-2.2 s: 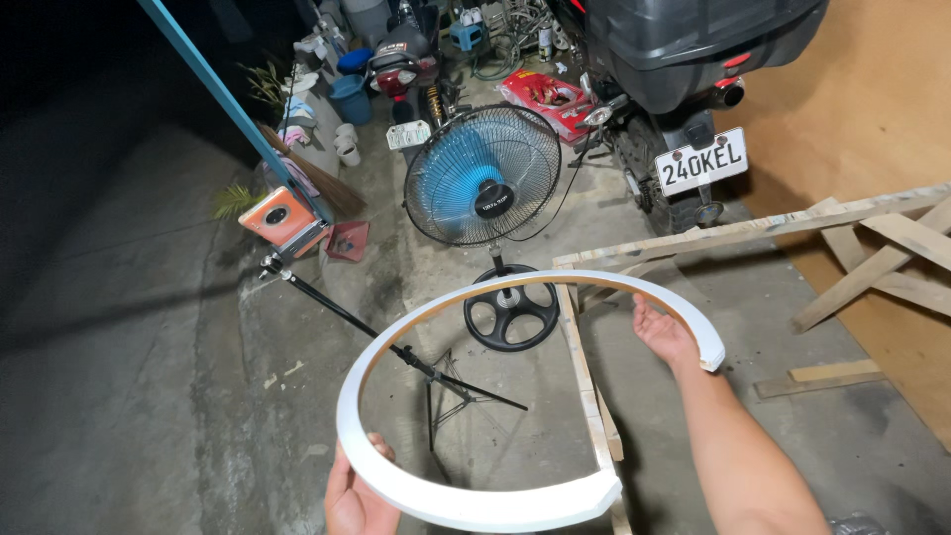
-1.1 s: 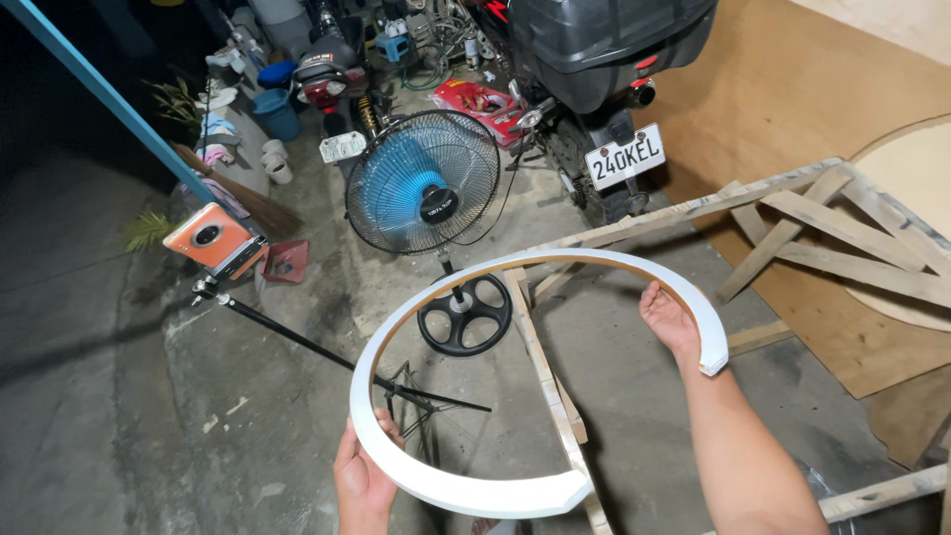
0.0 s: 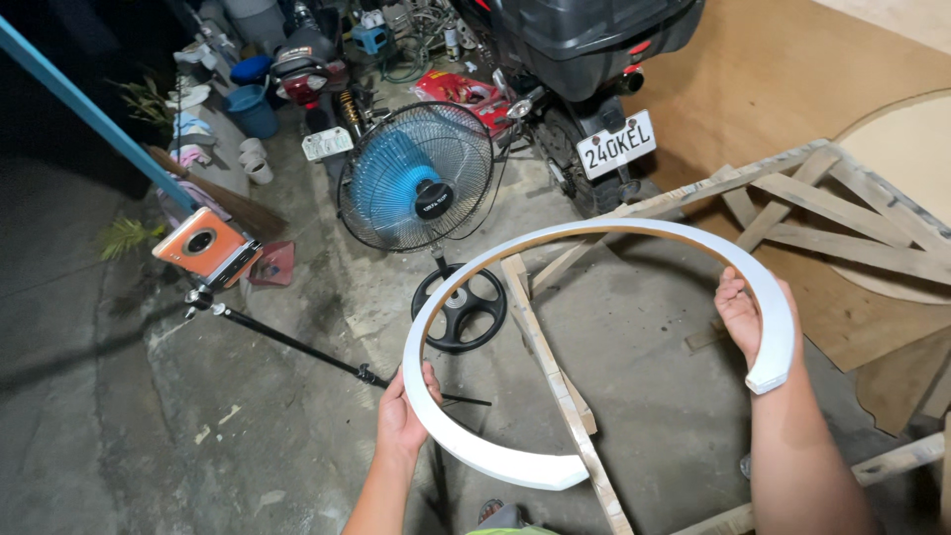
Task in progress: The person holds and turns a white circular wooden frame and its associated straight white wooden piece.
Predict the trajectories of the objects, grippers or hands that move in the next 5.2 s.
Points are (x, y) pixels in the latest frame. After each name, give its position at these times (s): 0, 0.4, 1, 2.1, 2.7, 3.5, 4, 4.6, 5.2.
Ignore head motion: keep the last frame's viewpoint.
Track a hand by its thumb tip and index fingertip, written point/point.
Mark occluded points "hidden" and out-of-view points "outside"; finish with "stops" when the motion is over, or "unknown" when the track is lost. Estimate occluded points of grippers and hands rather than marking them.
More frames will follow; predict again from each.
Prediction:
white C-shaped circular wooden frame: (553, 230) (571, 225) (600, 216) (628, 213) (634, 207) (658, 185) (652, 182) (656, 190) (678, 206)
left hand: (405, 367)/(423, 362) (419, 357)/(435, 355) (429, 354)/(446, 355) (445, 346)/(458, 344) (447, 346)/(459, 343) (458, 342)/(460, 331) (457, 341)/(458, 329) (454, 335)/(455, 322) (464, 340)/(465, 323)
right hand: (751, 273)/(734, 264) (771, 270)/(755, 258) (790, 266)/(756, 262) (811, 273)/(786, 260) (824, 276)/(797, 256) (871, 314)/(831, 292) (864, 316)/(822, 296) (851, 343)/(826, 319) (871, 374)/(851, 351)

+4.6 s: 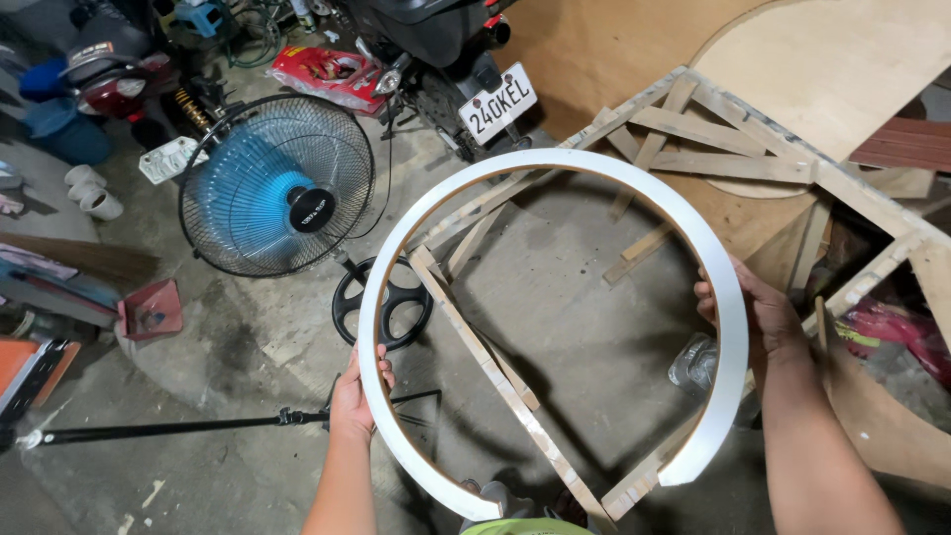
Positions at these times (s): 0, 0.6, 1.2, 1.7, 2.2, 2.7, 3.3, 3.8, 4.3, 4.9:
white C-shaped circular wooden frame: (535, 156) (561, 168) (545, 160) (573, 173) (600, 176) (600, 222) (583, 212) (528, 166) (499, 138) (476, 131)
left hand: (369, 354)/(366, 339) (380, 355)/(378, 336) (371, 351)/(368, 337) (355, 316)/(379, 316) (348, 297)/(375, 294) (353, 285)/(381, 291) (346, 323)/(372, 317) (335, 356)/(359, 352) (318, 369)/(320, 352) (312, 380)/(312, 369)
right hand: (732, 272)/(709, 253) (752, 293)/(733, 275) (749, 290)/(736, 253) (768, 255)/(733, 246) (815, 249)/(762, 226) (772, 269)/(756, 245) (751, 250)/(730, 239) (723, 259)/(694, 242) (708, 281)/(692, 237) (692, 283)/(682, 260)

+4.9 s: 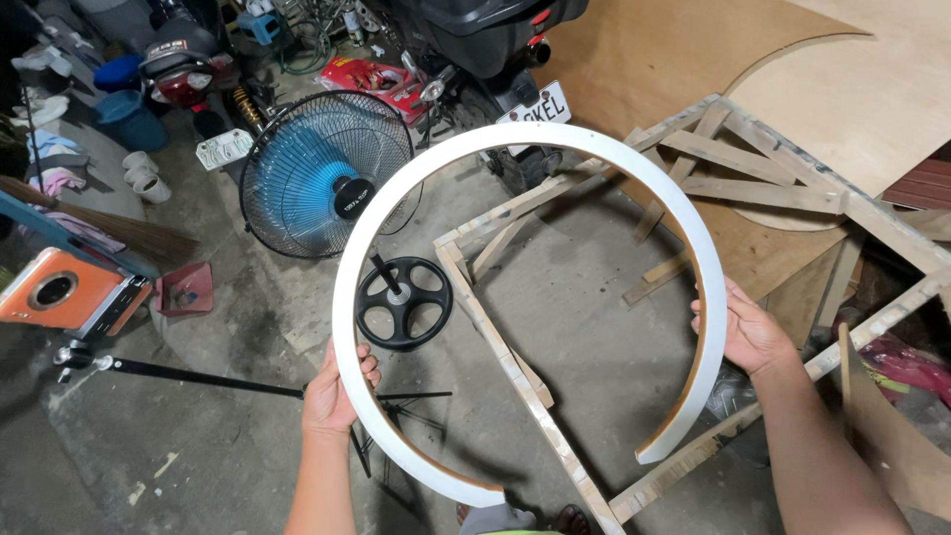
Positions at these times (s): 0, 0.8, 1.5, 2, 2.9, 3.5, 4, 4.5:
white C-shaped circular wooden frame: (517, 132) (543, 179) (554, 173) (528, 176) (509, 185) (518, 180) (577, 169) (622, 144)
left hand: (342, 351)/(344, 341) (379, 363)/(382, 351) (394, 372)/(398, 361) (376, 388)/(383, 378) (356, 392)/(371, 383) (369, 351)/(387, 347) (414, 332)/(426, 328) (442, 321)/(449, 312)
right hand: (714, 294)/(706, 272) (731, 265)/(696, 276) (730, 213)/(692, 210) (687, 198)/(651, 211) (667, 217)/(637, 234) (733, 262)/(701, 265) (812, 279)/(776, 278) (848, 277)/(824, 271)

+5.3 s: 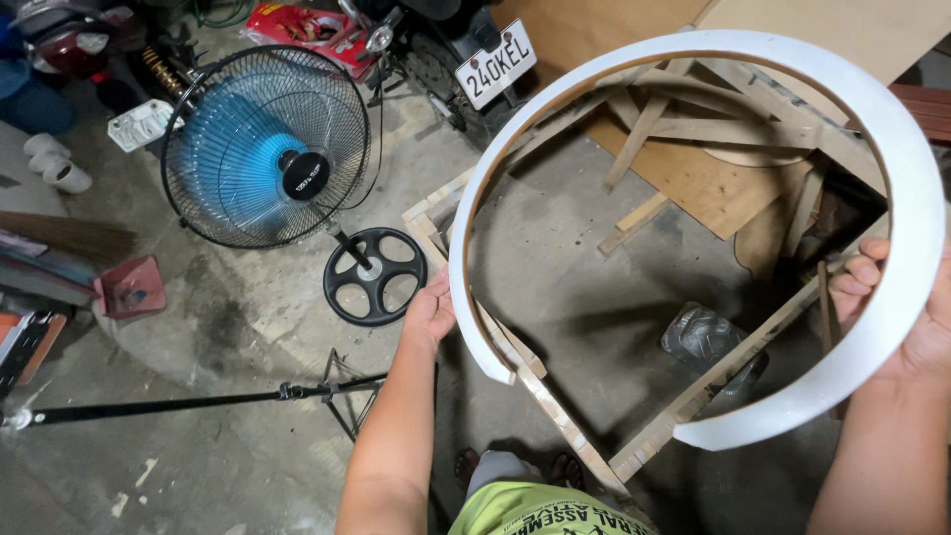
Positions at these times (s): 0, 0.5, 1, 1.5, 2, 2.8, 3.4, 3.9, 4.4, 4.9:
white C-shaped circular wooden frame: (666, 46) (690, 34) (688, 4) outside (676, 9) outside outside outside outside outside
left hand: (452, 281)/(456, 262) (450, 265)/(456, 250) (449, 266)/(448, 244) (432, 264)/(435, 250) (414, 275)/(416, 262) (412, 281)/(414, 266) (419, 282)/(418, 270) (427, 281)/(429, 269) (427, 273)/(430, 262) (432, 268)/(435, 257)
right hand: (945, 244)/(892, 240) (885, 210)/(893, 174) (878, 201)/(874, 151) (852, 189)/(840, 138) (810, 199)/(798, 157) (821, 210)/(815, 166) (830, 214)/(827, 164) (835, 218)/(840, 163) (855, 218)/(860, 161) (865, 219)/(872, 158)

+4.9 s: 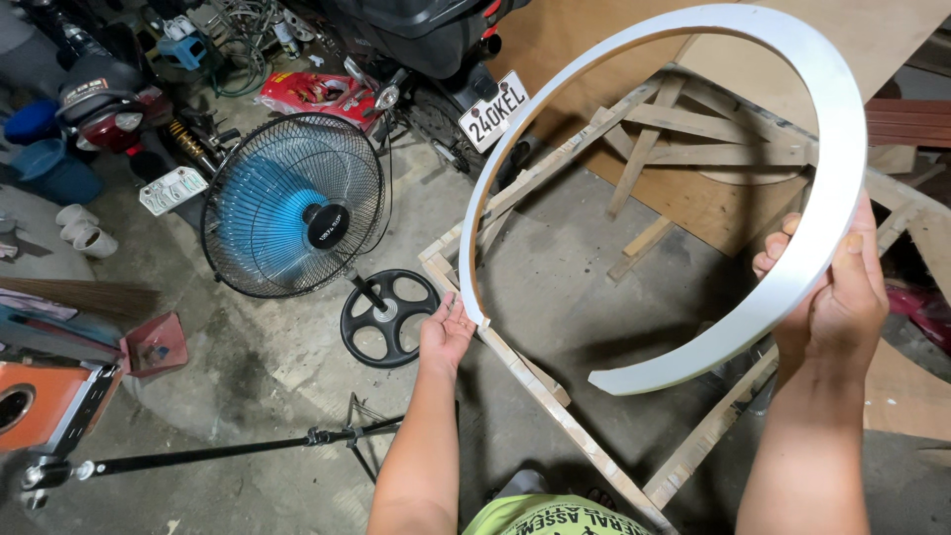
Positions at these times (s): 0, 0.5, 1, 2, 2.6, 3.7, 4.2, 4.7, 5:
white C-shaped circular wooden frame: (695, 16) (701, 8) (701, 5) outside (683, 2) (677, 7) (674, 10) (607, 11) (571, 13)
right hand: (848, 225)/(848, 171) (851, 224)/(850, 170) (841, 219)/(836, 167) (819, 214)/(817, 159) (813, 220)/(811, 163) (807, 216)/(795, 155) (798, 212)/(796, 154) (792, 201)/(781, 138) (767, 204)/(758, 134)

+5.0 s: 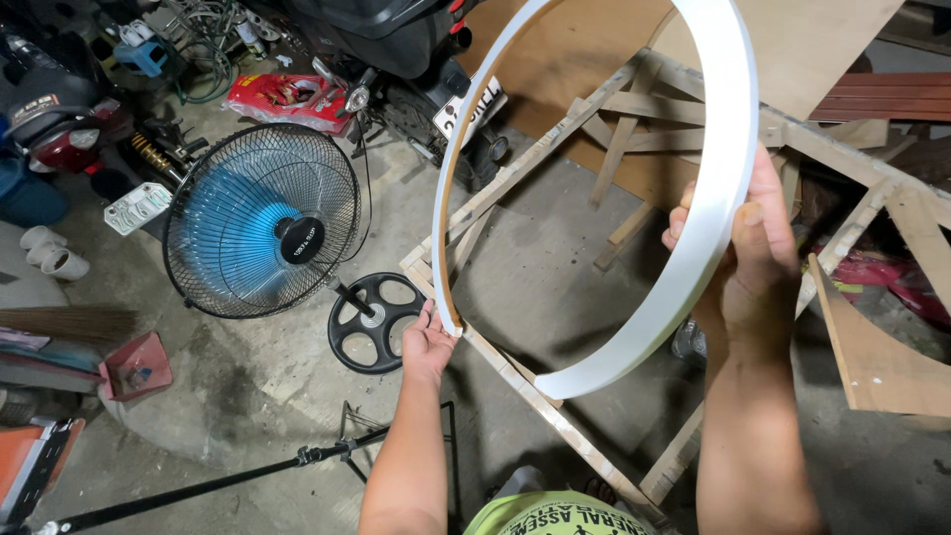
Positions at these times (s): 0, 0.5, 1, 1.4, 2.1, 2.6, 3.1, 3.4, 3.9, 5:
white C-shaped circular wooden frame: (535, 6) (505, 9) (498, 6) (521, 6) (559, 1) (585, 3) (575, 1) (584, 2) outside outside
left hand: (426, 309)/(430, 300) (430, 307)/(434, 298) (434, 308)/(439, 296) (442, 312)/(439, 295) (446, 307)/(450, 299) (455, 318)/(459, 309) (449, 317)/(451, 308) (442, 316)/(444, 306) (443, 310)/(445, 303) (409, 310)/(420, 302)
right hand: (746, 210)/(733, 130) (726, 226)/(719, 133) (712, 221)/(711, 132) (731, 211)/(733, 122) (792, 203)/(793, 116) (777, 207)/(778, 124) (776, 201)/(779, 125) (773, 200)/(775, 127) (698, 187)/(715, 116) (617, 209)/(637, 143)

